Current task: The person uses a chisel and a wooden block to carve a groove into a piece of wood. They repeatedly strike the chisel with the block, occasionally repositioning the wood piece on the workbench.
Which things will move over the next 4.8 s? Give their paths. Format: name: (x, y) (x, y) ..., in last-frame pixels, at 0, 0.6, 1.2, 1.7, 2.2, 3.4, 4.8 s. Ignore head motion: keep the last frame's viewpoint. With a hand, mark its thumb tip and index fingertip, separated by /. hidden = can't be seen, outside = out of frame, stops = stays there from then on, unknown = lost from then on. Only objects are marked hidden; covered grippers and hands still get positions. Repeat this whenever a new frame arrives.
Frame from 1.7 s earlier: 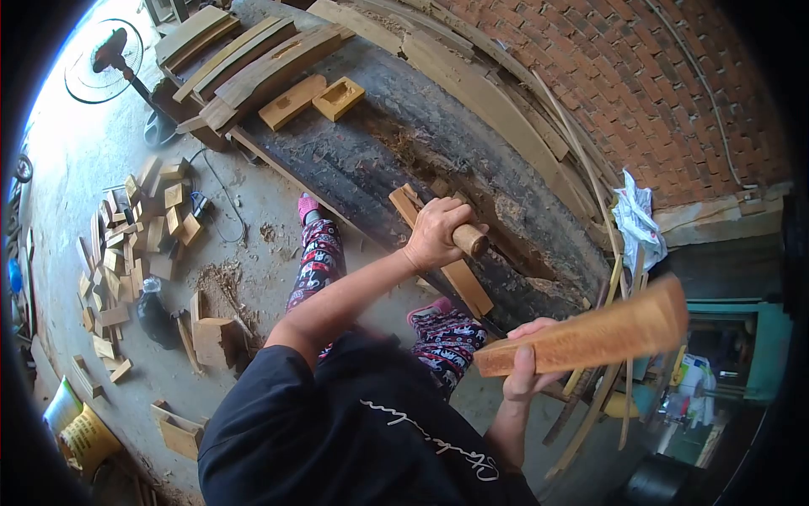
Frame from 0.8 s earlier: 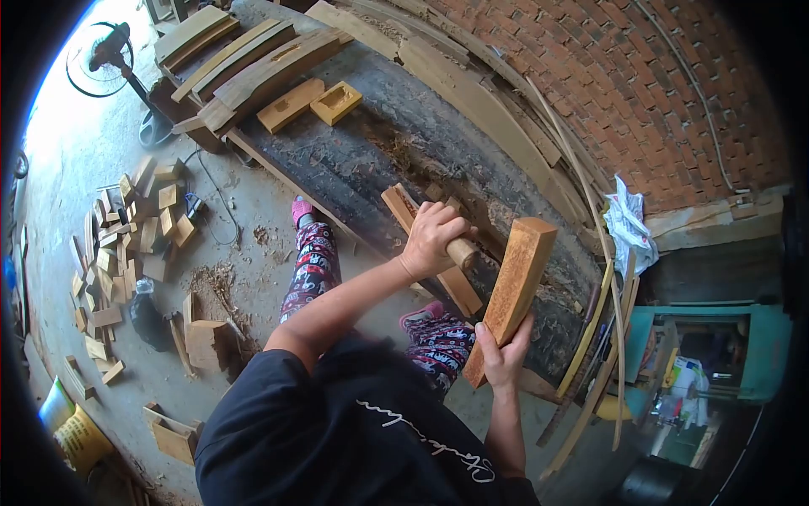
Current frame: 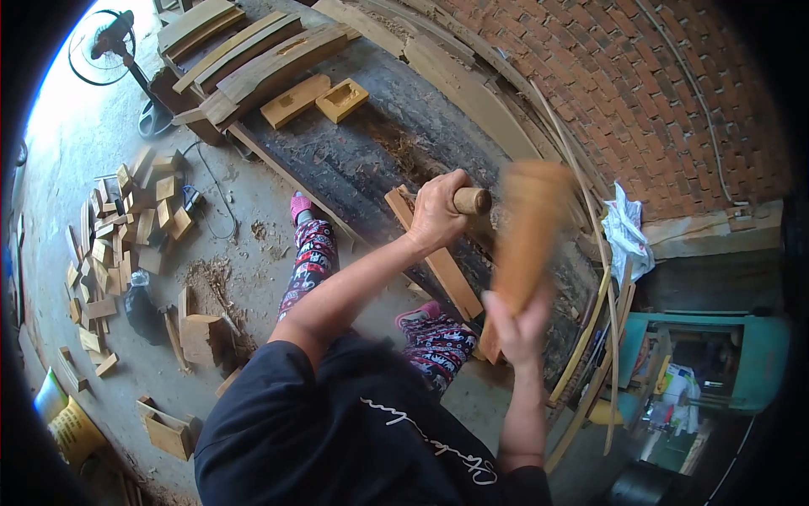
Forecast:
wooden-handled chisel: (465, 201) (463, 224) (461, 249) (470, 224) (453, 233) (478, 276) (470, 272)
long wooden mallet block: (521, 259) (550, 275) (522, 298) (582, 310) (528, 303) (535, 327) (520, 334)
left hand: (478, 203)/(466, 193) (471, 225)/(461, 211) (475, 239)/(462, 236) (479, 224)/(468, 214) (464, 231)/(452, 220) (493, 274)/(484, 268) (487, 267)/(475, 262)
right hand: (504, 304)/(532, 276) (496, 303)/(530, 281) (491, 320)/(518, 298) (521, 330)/(564, 301) (474, 319)/(494, 302) (503, 351)/(529, 325) (486, 357)/(519, 336)

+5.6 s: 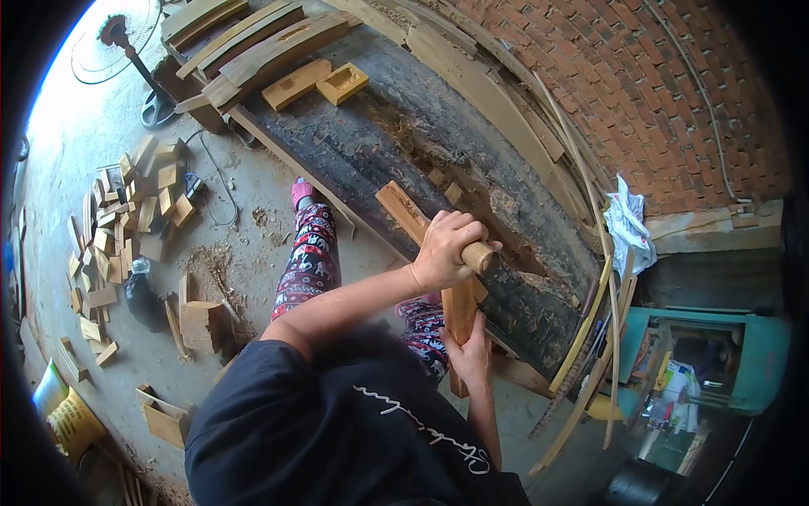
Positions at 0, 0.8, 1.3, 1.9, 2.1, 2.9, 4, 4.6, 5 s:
wooden-handled chisel: (474, 254) (473, 263) (463, 278) (480, 256) (479, 252) (474, 230) (470, 262) (417, 238) (354, 214)
long wooden mallet block: (460, 310) (486, 315) (493, 319) (498, 325) (503, 323) (587, 339) (490, 299) (555, 284) (550, 299)
left hand: (497, 252)/(478, 244) (485, 259)/(475, 254) (464, 270)/(465, 261) (489, 252)/(484, 242) (487, 249)/(483, 239) (477, 234)/(481, 219) (476, 259)/(483, 250) (433, 227)/(430, 221) (376, 201)/(362, 200)
right hand: (440, 330)/(473, 308) (466, 345)/(493, 322) (474, 345)/(496, 328) (480, 351)/(502, 329) (485, 349)/(506, 326) (533, 345)/(564, 315) (481, 320)/(501, 312) (542, 289)/(562, 293) (422, 265)/(453, 247)

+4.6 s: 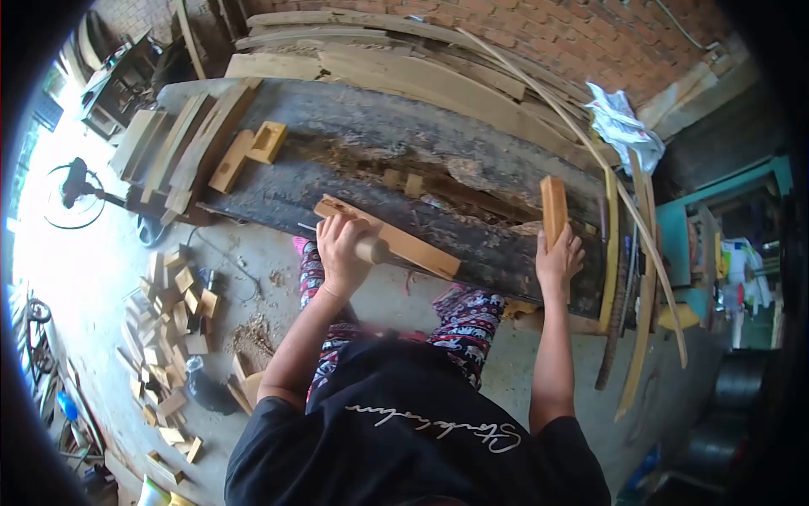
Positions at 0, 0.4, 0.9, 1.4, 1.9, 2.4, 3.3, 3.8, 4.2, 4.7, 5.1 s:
wooden-handled chisel: (365, 248) (304, 253) (293, 261) (285, 266) (400, 273) (409, 268) (410, 267) (409, 269) (405, 265) (348, 275) (349, 269)
long wooden mallet block: (555, 223) (556, 239) stops
grooved wood piece: (391, 238) (377, 233) (500, 215) (448, 225) (413, 238) (409, 238) (414, 241) (413, 241) (408, 235) (423, 221) (431, 229)
left hand: (377, 232)/(368, 228) (318, 233)/(305, 238) (306, 248)/(294, 252) (306, 255)/(294, 253) (391, 271)/(408, 244) (394, 270)/(412, 242) (394, 269)/(413, 239) (393, 270)/(412, 241) (386, 274)/(408, 242) (346, 284)/(353, 256) (347, 275)/(348, 256)
right hand: (536, 235)/(561, 230) (399, 266)/(421, 237) (515, 216)/(481, 218) (454, 267)/(479, 252) (441, 256)/(446, 232) (388, 215)/(375, 207) (401, 196)/(390, 188) (392, 212)/(394, 202) (438, 261)/(451, 235) (459, 253)/(459, 223) (463, 260)/(459, 228)

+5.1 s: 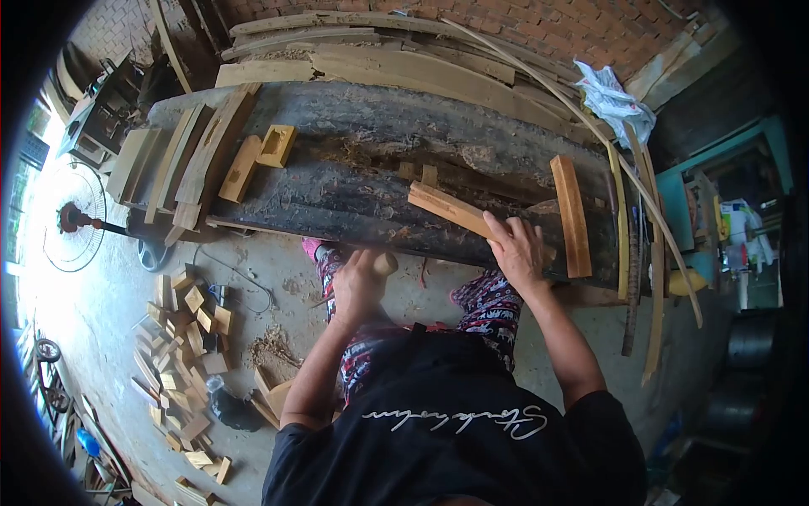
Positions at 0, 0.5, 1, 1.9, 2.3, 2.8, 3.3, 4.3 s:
wooden-handled chisel: (382, 264) (347, 249) (354, 234) (471, 289) (505, 266) (501, 236) (497, 234) (488, 218)
long wooden mallet block: (571, 215) (571, 215) (571, 215) (569, 206) (587, 233) (606, 279) (583, 269) (608, 280)
grooved wood piece: (464, 215) (440, 236) (435, 246) (446, 250) stops
left hand: (380, 270)/(380, 251) (373, 248)/(365, 238) (376, 233)/(371, 224) (471, 291)/(467, 275) (503, 272)/(502, 255) (506, 245)/(498, 228) (503, 240)/(493, 228) (502, 228)/(490, 212)
right hand: (492, 244)/(488, 212) (476, 268)/(480, 234) (469, 272)/(468, 239) (560, 217)/(584, 209) (586, 239)/(584, 231) (598, 300)/(599, 271) (547, 300)/(568, 258) (559, 294)/(579, 252)

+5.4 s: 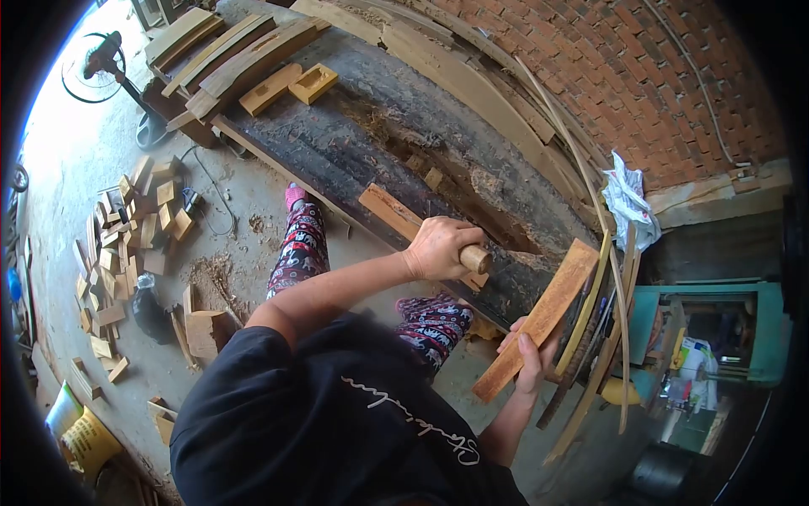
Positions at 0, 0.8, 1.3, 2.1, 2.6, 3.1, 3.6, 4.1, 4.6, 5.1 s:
wooden-handled chisel: (471, 257) (457, 240) (464, 249) (464, 224) (460, 227) (456, 248) (472, 238) (474, 235) (472, 234) (466, 232)
long wooden mallet block: (540, 320) (485, 289) (506, 310) (551, 324) (490, 283) (490, 306) (509, 300) (602, 332) (556, 343) (487, 285)
left hand: (473, 261)/(472, 248) (462, 247)/(462, 231) (481, 253)/(465, 243) (474, 232)/(468, 216) (468, 237)/(464, 222) (474, 253)/(459, 240) (492, 240)/(472, 230) (487, 236)/(476, 224) (485, 237)/(475, 225) (476, 236)/(470, 222)
right hand: (528, 338)/(546, 307) (464, 316)/(488, 287) (498, 329)/(512, 297) (505, 320)/(522, 293) (464, 310)/(493, 281) (471, 328)/(492, 305) (490, 321)/(515, 296) (561, 338)/(603, 308) (494, 329)/(512, 303) (453, 326)/(480, 299)

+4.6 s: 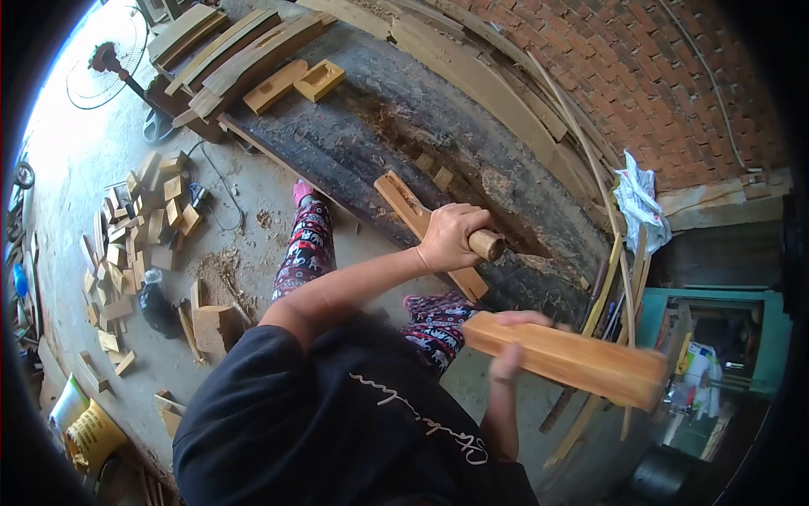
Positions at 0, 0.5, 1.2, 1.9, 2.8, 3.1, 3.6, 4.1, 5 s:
wooden-handled chisel: (482, 242) (476, 238) (469, 241) (490, 249) (485, 252) (470, 260) (481, 250) (478, 230) (469, 245)
long wooden mallet block: (562, 357) (496, 292) (528, 323) (547, 308) (506, 293) (494, 303) (539, 307) (539, 298) (558, 346)
left hand: (494, 245)/(485, 232) (485, 243)/(479, 229) (468, 242)/(470, 229) (499, 252)/(494, 239) (483, 257)/(487, 237) (464, 260)/(473, 250) (496, 252)/(485, 242) (484, 238)/(487, 223) (469, 249)/(474, 238)
right hand: (500, 340)/(520, 313) (459, 333)/(487, 306) (464, 330)/(492, 306) (500, 339)/(536, 310) (474, 333)/(493, 316) (466, 341)/(497, 313) (497, 346)/(534, 318) (492, 334)/(530, 307) (483, 348)/(538, 320)

